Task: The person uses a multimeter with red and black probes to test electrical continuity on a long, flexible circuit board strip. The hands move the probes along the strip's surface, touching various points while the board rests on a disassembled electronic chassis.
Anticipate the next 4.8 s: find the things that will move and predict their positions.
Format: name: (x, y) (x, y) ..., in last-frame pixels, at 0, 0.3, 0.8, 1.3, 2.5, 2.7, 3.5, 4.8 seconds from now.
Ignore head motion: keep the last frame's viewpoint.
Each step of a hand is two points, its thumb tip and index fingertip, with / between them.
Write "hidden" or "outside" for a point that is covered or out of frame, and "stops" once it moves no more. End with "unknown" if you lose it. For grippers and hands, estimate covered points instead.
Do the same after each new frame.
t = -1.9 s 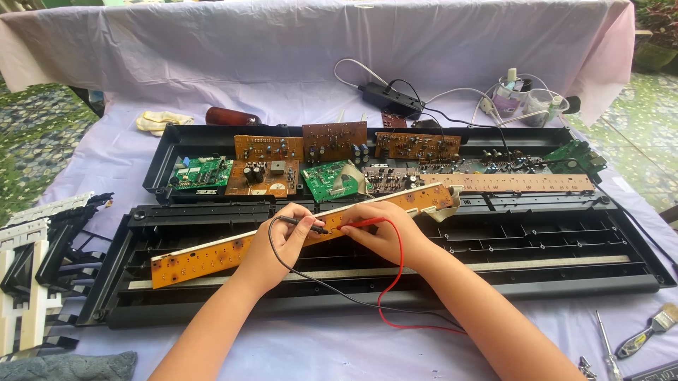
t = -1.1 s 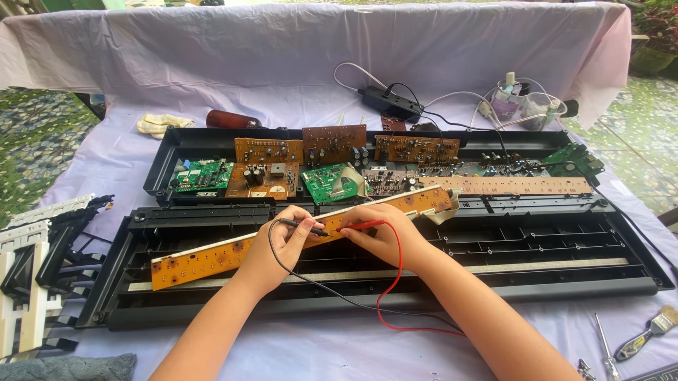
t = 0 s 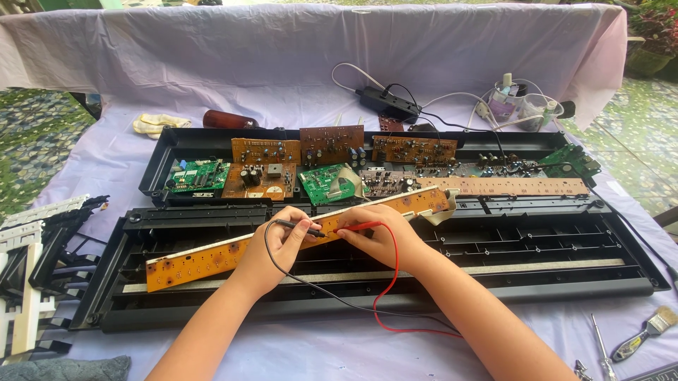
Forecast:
black multimeter probe: (301, 228) (301, 228) (301, 228) (300, 227) (289, 222) (290, 223) (292, 225) (281, 221)
red multimeter probe: (359, 226) (359, 227) (359, 227) (358, 227) (352, 229) (351, 229) (351, 230) (346, 229)
left hand: (306, 221)/(312, 229) (308, 221)/(313, 229) (307, 222)/(312, 229) (304, 221)/(312, 229) (294, 213)/(301, 221) (296, 214)/(303, 223) (298, 216)/(304, 226) (289, 212)/(294, 223)
right hand: (339, 233)/(340, 227) (339, 233)/(340, 226) (339, 233)/(340, 226) (340, 233)/(339, 226) (336, 235)/(330, 233) (335, 236)/(329, 233) (336, 235)/(330, 233) (337, 233)/(326, 228)

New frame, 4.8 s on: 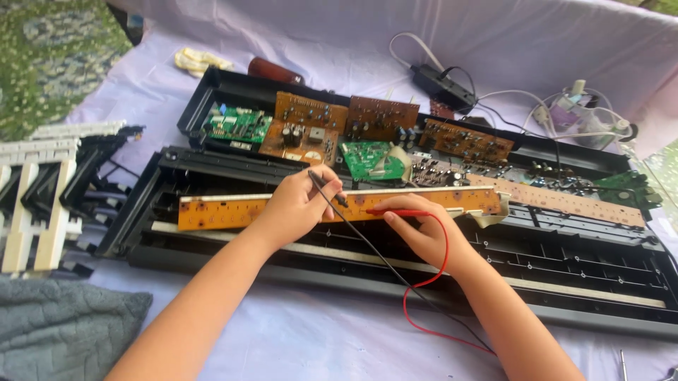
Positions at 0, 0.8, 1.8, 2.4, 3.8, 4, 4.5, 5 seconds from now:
red multimeter probe: (394, 213) (391, 219) (390, 218) (391, 219) (381, 218) stops

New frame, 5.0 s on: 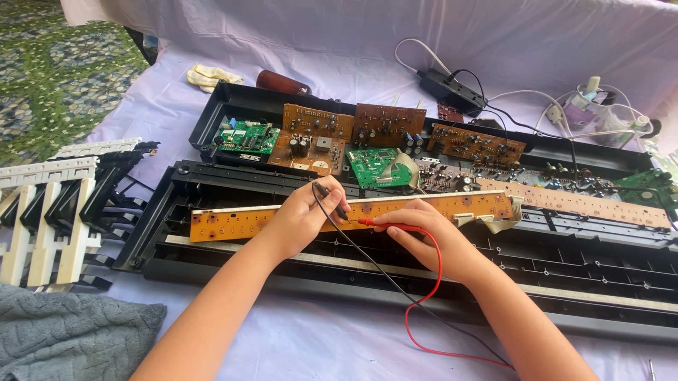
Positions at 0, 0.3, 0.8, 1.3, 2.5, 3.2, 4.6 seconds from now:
right hand: (389, 231)/(374, 224) (395, 223)/(379, 218) (394, 216)/(377, 217) (391, 221)/(374, 218) (394, 219)/(375, 218) (387, 228)/(373, 223) (396, 214)/(379, 210)

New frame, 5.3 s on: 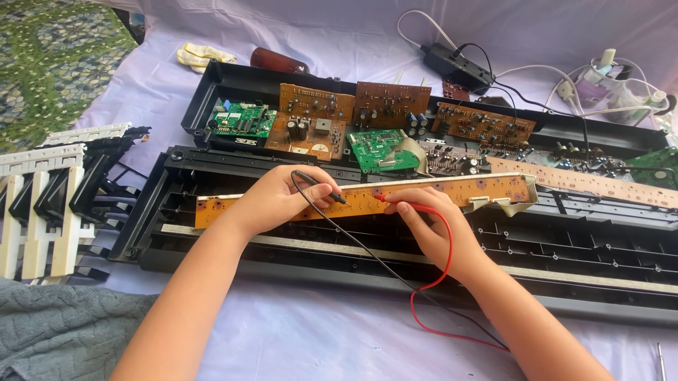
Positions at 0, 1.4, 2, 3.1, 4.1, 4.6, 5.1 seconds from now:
red multimeter probe: (403, 203) (389, 217) stops
right hand: (400, 203)/(384, 197) (386, 221)/(376, 214) stops

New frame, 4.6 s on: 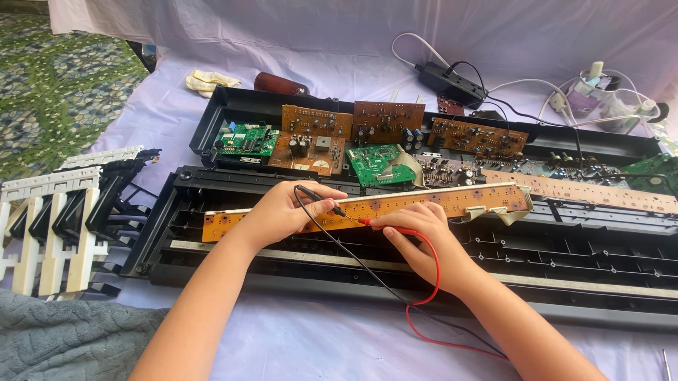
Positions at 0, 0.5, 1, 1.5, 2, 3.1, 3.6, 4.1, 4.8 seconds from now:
red multimeter probe: (388, 226) (388, 227) (387, 226) (388, 227) (377, 232) stops
left hand: (333, 205)/(341, 196) (333, 203)/(342, 196) (332, 203)/(343, 197) (333, 204)/(342, 197) (336, 207)/(344, 198) (322, 210)/(327, 204) stops

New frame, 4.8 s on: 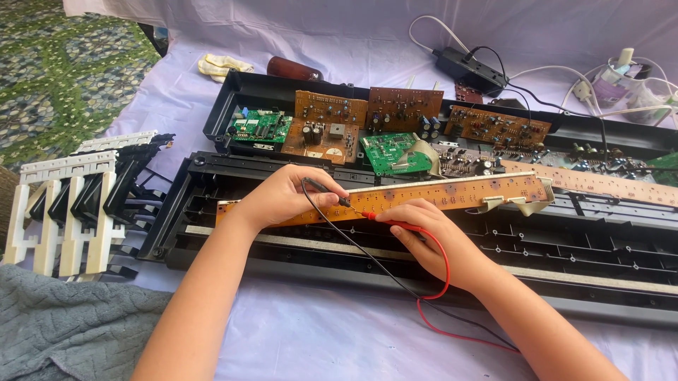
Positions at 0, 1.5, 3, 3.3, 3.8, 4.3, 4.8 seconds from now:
black multimeter probe: (328, 192) (318, 203) (317, 214) stops
red multimeter probe: (391, 221) (373, 187) stops
left hand: (339, 199)/(345, 192) (328, 209)/(336, 207) (327, 216)/(340, 213) stops
right hand: (394, 227)/(379, 219) (363, 187)/(363, 192) (363, 189)/(364, 191) (360, 190)/(362, 191) stops

